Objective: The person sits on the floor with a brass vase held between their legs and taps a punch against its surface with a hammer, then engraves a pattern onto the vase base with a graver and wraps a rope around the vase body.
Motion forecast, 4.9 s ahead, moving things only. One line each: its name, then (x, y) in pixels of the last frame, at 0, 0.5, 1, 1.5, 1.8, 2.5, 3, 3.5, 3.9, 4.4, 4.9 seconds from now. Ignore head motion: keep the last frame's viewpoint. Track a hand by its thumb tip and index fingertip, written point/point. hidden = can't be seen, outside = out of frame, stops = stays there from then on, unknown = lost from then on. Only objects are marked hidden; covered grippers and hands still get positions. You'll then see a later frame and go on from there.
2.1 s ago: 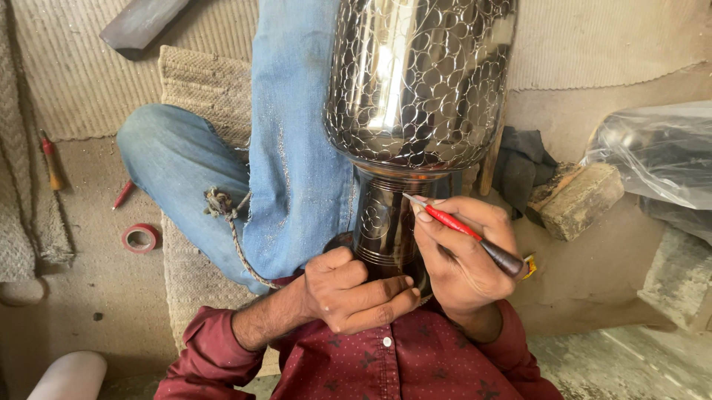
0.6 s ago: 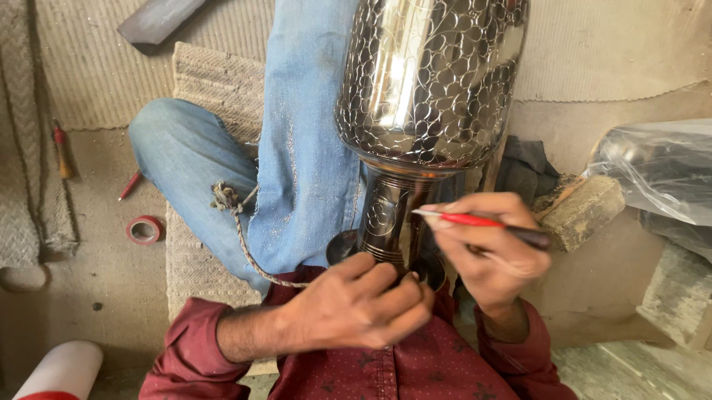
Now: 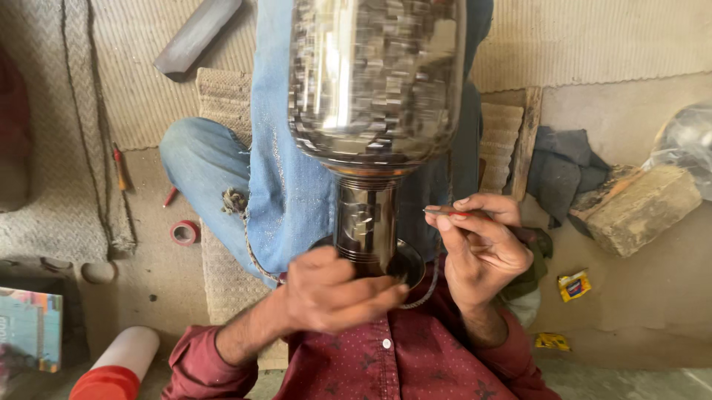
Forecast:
engraved shiny metal vase: (374, 120) (364, 118) (364, 127) (369, 130) (372, 131) (377, 131) (387, 127) (403, 126) (407, 124) stops
red graver with dark handle: (473, 220) (445, 211) (441, 222) (443, 225) (443, 227) (443, 241) (443, 267) (457, 261) (461, 265) (453, 278) (460, 242)
left hand: (389, 293)/(397, 286) (395, 302)/(393, 286) (377, 291)/(370, 293) (383, 300)/(374, 293) (385, 300)/(376, 293) (386, 300)/(382, 294) (390, 296)/(387, 292) (398, 294)/(400, 290) (417, 314)/(400, 291) (405, 340)/(395, 294) (410, 330)/(396, 295)
right hand: (442, 217)/(454, 216) (406, 208)/(419, 211) (396, 217)/(409, 221) (401, 217)/(415, 222) (399, 218)/(414, 224) (394, 231)/(407, 234) (398, 258)/(403, 258) (410, 251)/(417, 254) (413, 256)/(420, 256) (410, 280)/(408, 269) (412, 230)/(418, 233)

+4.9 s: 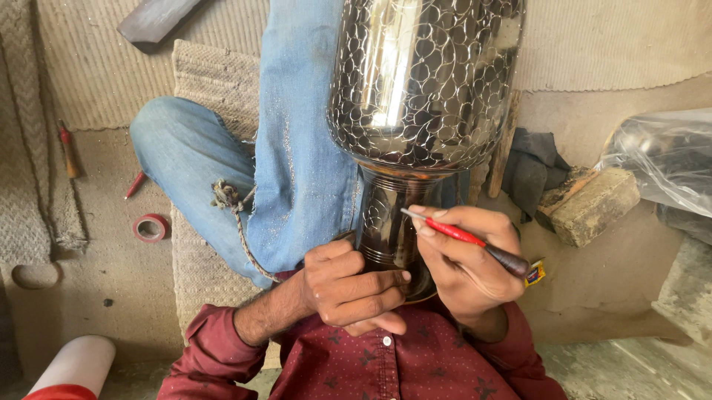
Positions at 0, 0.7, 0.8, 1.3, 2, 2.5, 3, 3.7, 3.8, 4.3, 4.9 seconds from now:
engraved shiny metal vase: (417, 120) (421, 120) (421, 120) (423, 121) (419, 122) (401, 120) (382, 117) (386, 104) stops
red graver with dark handle: (465, 238) (476, 236) (476, 237) (472, 241) (463, 248) (463, 254) (439, 254) (456, 311) (404, 297) (475, 283) (460, 199)
knotted braided rope: (247, 251) (247, 251) (247, 251) (247, 251) (247, 251) (247, 251) (247, 251) (382, 275) (346, 294) (390, 271) (357, 219)
left hand: (411, 324)/(397, 290) (420, 320)/(407, 291) (421, 319)/(408, 291) (424, 318)/(409, 292) (421, 318)/(404, 292) (361, 311)/(355, 289) (314, 286)/(306, 269) (286, 286)/(293, 263) (293, 303)/(297, 289) (279, 252)/(279, 247) (226, 217)/(236, 194)
right hand: (415, 226)/(426, 229) (427, 215)/(439, 217) (425, 215)/(437, 218) (420, 222)/(429, 221) (417, 245)/(421, 232) (424, 273)/(424, 259) (389, 270)/(397, 258) (386, 304)/(396, 290) (370, 320)/(367, 292) (442, 273)/(453, 267) (446, 154)/(442, 142)

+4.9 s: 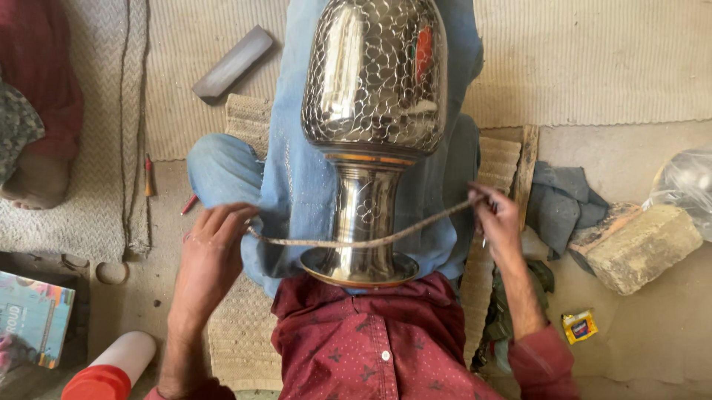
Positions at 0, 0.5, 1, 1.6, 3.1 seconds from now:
engraved shiny metal vase: (373, 124) (378, 112) (378, 93) (376, 92) (353, 101)
red graver with dark handle: (485, 236) (493, 175) hidden hidden hidden
knotted braided rope: (367, 243) (399, 216) (399, 190) (400, 188) (388, 195)
left hand: (253, 234)/(262, 214) (362, 249)/(374, 237) (360, 227)/(368, 218) (360, 226)/(368, 219) (317, 222)/(324, 212)
right hand: (468, 190)/(464, 178) (480, 122)/(473, 104) (495, 80)/(491, 70) (490, 112)/(481, 97) (464, 203)/(489, 156)

